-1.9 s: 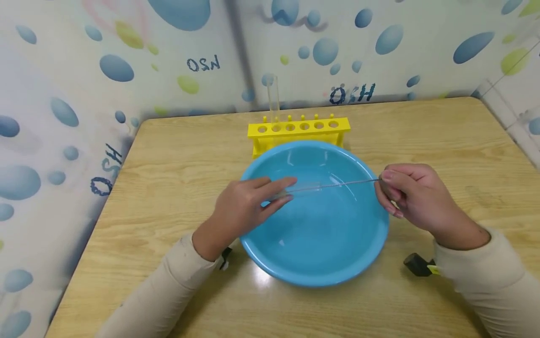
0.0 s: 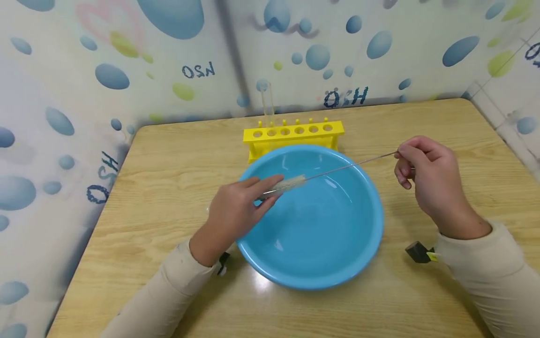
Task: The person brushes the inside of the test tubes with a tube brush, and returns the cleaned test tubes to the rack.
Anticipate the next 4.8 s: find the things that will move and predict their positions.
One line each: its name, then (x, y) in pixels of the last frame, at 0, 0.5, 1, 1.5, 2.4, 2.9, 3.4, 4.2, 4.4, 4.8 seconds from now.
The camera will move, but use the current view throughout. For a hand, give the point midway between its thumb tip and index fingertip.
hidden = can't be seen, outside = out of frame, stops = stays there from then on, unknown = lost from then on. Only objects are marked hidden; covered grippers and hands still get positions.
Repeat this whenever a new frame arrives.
wire-handled tube brush: (339, 169) (339, 170) (338, 171) (338, 174) (334, 174) (334, 174) (333, 174) (331, 176) (309, 188) (299, 191)
right hand: (394, 150) (401, 154) (394, 159) (393, 159) (390, 161) (388, 161) (388, 162) (382, 166) (362, 180) (348, 187)

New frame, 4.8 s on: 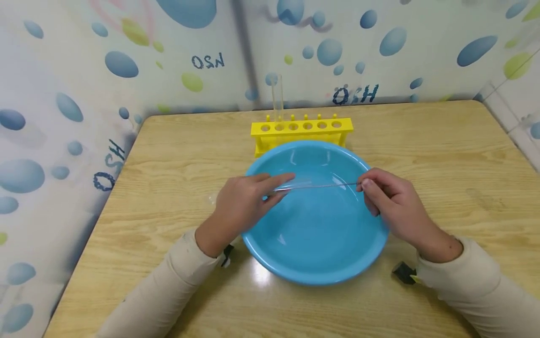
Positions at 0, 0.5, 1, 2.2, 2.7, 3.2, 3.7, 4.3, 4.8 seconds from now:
clear glass test tube: (262, 191) (263, 193) (264, 193) (264, 193) (265, 193) (265, 195) (266, 195) (269, 196) (272, 197)
wire-handled tube brush: (307, 187) (298, 191) (301, 191) (299, 192) (300, 194) (301, 196) (300, 196) (305, 197) (309, 198)
left hand: (287, 187) (287, 190) (288, 189) (288, 191) (290, 194) (290, 194) (290, 196) (293, 198) (295, 198)
right hand: (357, 184) (344, 192) (347, 192) (347, 201) (346, 201) (351, 205) (350, 204) (357, 204) (361, 201)

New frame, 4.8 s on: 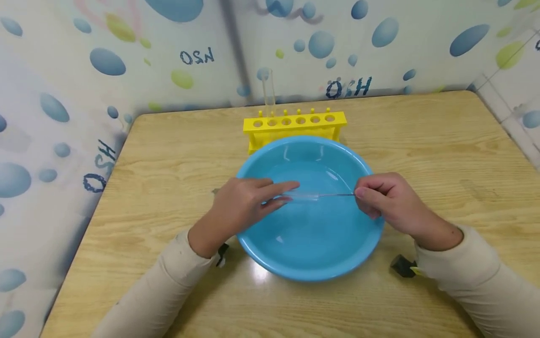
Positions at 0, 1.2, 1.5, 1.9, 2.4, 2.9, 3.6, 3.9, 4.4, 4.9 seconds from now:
clear glass test tube: (265, 195) (268, 194) (267, 194) (265, 194) (247, 197) (243, 200) (224, 200) (210, 195) (199, 193) (191, 187)
wire-handled tube brush: (302, 195) (314, 190) (322, 189) (336, 185) (339, 186) (340, 187) (342, 183) (340, 180) (340, 179) (342, 172)
left hand: (288, 196) (287, 195) (287, 194) (284, 194) (269, 197) (265, 199) (247, 196) (236, 193) (227, 192) (214, 186)
right hand: (354, 198) (363, 191) (376, 190) (402, 184) (400, 185) (407, 184) (414, 180) (415, 179) (416, 177) (417, 172)

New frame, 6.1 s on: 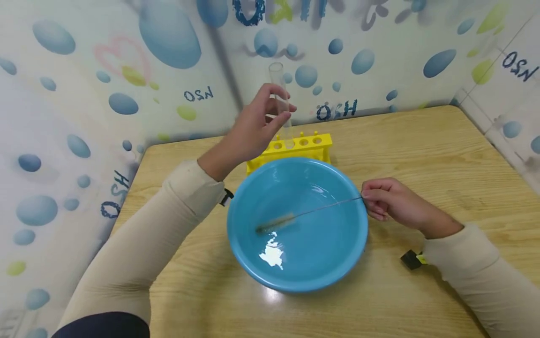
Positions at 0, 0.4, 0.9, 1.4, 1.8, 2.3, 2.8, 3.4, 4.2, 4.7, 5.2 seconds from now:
clear glass test tube: (283, 105) (298, 109) (302, 127) stops
clear glass test tube: (261, 132) (261, 132) (261, 132) (261, 132) (261, 132) (261, 131) (246, 119) (200, 130) (230, 194) (232, 196) (233, 199)
wire-handled tube brush: (319, 208) (319, 210) (318, 210) (316, 210) (316, 209) (316, 210) (315, 210) (315, 209) (314, 206) (322, 202) (335, 192)
left hand: (285, 107) (301, 109) (303, 128) (297, 128) (252, 125) (256, 119) (241, 106) (201, 123) (254, 183) (256, 185) (255, 188)
right hand: (362, 199) (360, 199) (359, 199) (358, 200) (358, 200) (357, 200) (356, 200) (357, 198) (356, 194) (362, 187) (380, 173)

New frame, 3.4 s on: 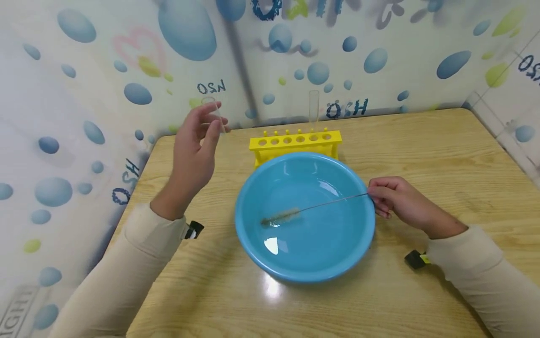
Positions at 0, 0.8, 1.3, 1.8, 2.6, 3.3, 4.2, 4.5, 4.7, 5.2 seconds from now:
clear glass test tube: (216, 119) (241, 185) (243, 187) (244, 190) stops
wire-handled tube brush: (324, 204) (322, 201) (331, 197) (345, 188) (358, 171) (355, 172) (344, 177) (334, 182) (329, 184) (318, 190)
left hand: (217, 113) (264, 175) (267, 177) (265, 181) (270, 183) (273, 189) (273, 190) (273, 192) stops
right hand: (366, 194) (365, 191) (372, 184) (391, 170) (422, 159) (415, 155) (395, 167) (385, 173) (379, 177) (370, 186)

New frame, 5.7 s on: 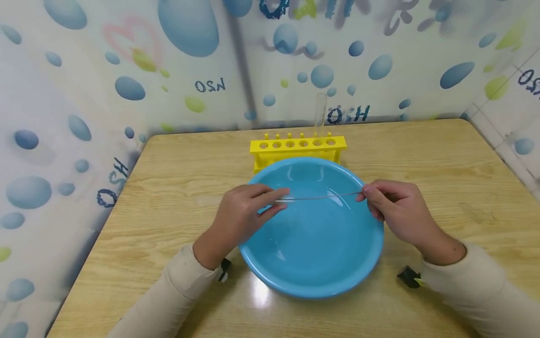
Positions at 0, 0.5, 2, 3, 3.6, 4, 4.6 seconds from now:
clear glass test tube: (246, 200) (247, 200) (256, 204) stops
wire-handled tube brush: (307, 198) (295, 200) (288, 207) stops
left hand: (281, 202) (284, 203) (293, 210) stops
right hand: (359, 194) (346, 197) (329, 216) stops

